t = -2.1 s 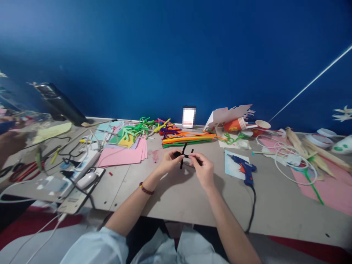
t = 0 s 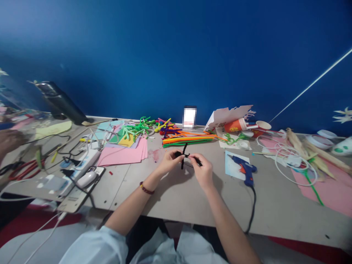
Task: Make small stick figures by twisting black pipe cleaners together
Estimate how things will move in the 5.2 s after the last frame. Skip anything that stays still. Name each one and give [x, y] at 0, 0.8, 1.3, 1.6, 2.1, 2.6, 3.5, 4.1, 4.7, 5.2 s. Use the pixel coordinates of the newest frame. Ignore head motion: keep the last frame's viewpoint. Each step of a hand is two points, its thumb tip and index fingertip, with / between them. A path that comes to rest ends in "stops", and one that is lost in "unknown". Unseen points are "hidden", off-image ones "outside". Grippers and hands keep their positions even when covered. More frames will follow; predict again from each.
left hand: [187, 156]/[184, 156] [185, 157]/[184, 157] [186, 157]/[183, 157] [186, 156]/[183, 156] [187, 157]/[184, 157] [187, 158]/[184, 158] [185, 156]/[182, 159] [184, 156]/[178, 160] [185, 156]/[183, 157] [184, 157]/[183, 157]

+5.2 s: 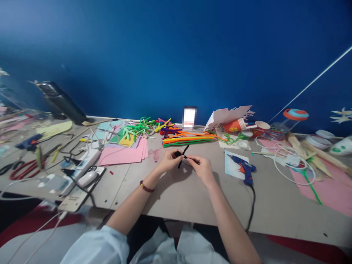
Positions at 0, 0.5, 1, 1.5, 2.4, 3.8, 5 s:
left hand: [184, 156]/[183, 156] [184, 156]/[182, 157] [184, 157]/[183, 158] [184, 157]/[183, 158] [175, 154]/[185, 153] [186, 156]/[186, 156] [186, 155]/[184, 157]
right hand: [187, 159]/[185, 157] [188, 159]/[184, 157] [189, 159]/[184, 159] [188, 158]/[185, 159] [191, 157]/[194, 155] [185, 160]/[182, 159] [189, 158]/[186, 158]

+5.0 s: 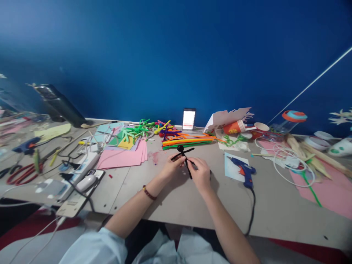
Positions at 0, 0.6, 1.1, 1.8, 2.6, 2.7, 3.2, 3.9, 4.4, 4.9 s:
black pipe cleaner stick figure: [185, 158] [186, 158] [183, 158] [184, 158] [183, 160] [183, 160] [186, 158] [183, 157] [183, 156] [177, 153]
left hand: [186, 158]/[184, 160] [187, 159]/[186, 162] [183, 156]/[182, 157] [184, 157]/[182, 158] [186, 158]/[185, 161] [186, 158]/[185, 161] [173, 149]/[180, 153] [183, 157]/[182, 156] [184, 156]/[185, 155] [178, 150]/[180, 154]
right hand: [189, 161]/[186, 161] [191, 160]/[190, 160] [190, 160]/[192, 159] [190, 160]/[187, 159] [189, 163]/[184, 159] [188, 163]/[184, 159] [190, 159]/[186, 156] [190, 159]/[189, 153] [189, 160]/[186, 159] [198, 142]/[195, 149]

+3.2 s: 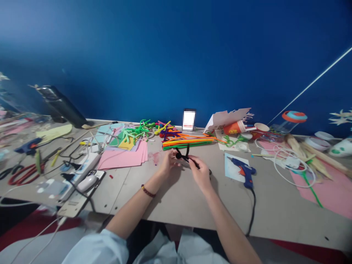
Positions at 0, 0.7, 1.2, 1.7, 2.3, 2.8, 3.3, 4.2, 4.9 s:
black pipe cleaner stick figure: [186, 158] [183, 157] [183, 157] [177, 153] [175, 151] [173, 150] [177, 153] [173, 150] [174, 152]
long black pipe cleaner: hidden hidden hidden hidden hidden hidden hidden [223, 112] [278, 116]
left hand: [174, 149]/[180, 153] [183, 157]/[183, 156] [184, 156]/[185, 155] [178, 151]/[180, 154] [177, 150]/[179, 152] [176, 149]/[176, 148] [179, 154]/[180, 151] [175, 149]/[174, 148] [176, 151]/[175, 147]
right hand: [190, 160]/[186, 157] [191, 160]/[189, 153] [189, 160]/[186, 159] [198, 143]/[195, 149] [192, 141]/[188, 139] [189, 143]/[190, 146] [191, 143]/[189, 145] [220, 122]/[222, 121] [270, 117]/[270, 118]

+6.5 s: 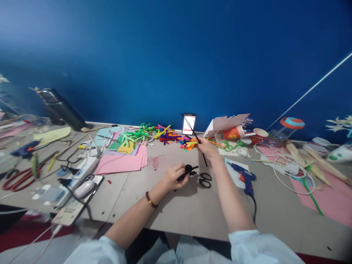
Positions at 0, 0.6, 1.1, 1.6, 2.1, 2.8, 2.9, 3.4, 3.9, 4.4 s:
black pipe cleaner stick figure: [185, 173] [185, 165] [180, 150] [181, 148] [178, 146] [178, 145] [178, 145] [178, 145] [180, 142] [180, 146]
long black pipe cleaner: [199, 141] [199, 139] [204, 145] [202, 150] [197, 158] [193, 159] [193, 159] [194, 165] [198, 173] [201, 173]
left hand: [188, 176]/[189, 174] [187, 162]/[186, 166] [184, 151]/[183, 150] [185, 148]/[184, 147] [180, 144]/[181, 145] [180, 143]/[184, 146] [181, 143]/[183, 146] [181, 144]/[180, 145] [179, 143]/[177, 141] [182, 150]/[180, 145]
right hand: [192, 144]/[190, 140] [195, 138]/[194, 137] [199, 138]/[199, 133] [195, 133]/[190, 137] [184, 146]/[184, 146] [181, 147]/[182, 146] [181, 147]/[183, 145] [181, 145]/[183, 146] [183, 144]/[184, 146] [184, 144]/[185, 146]

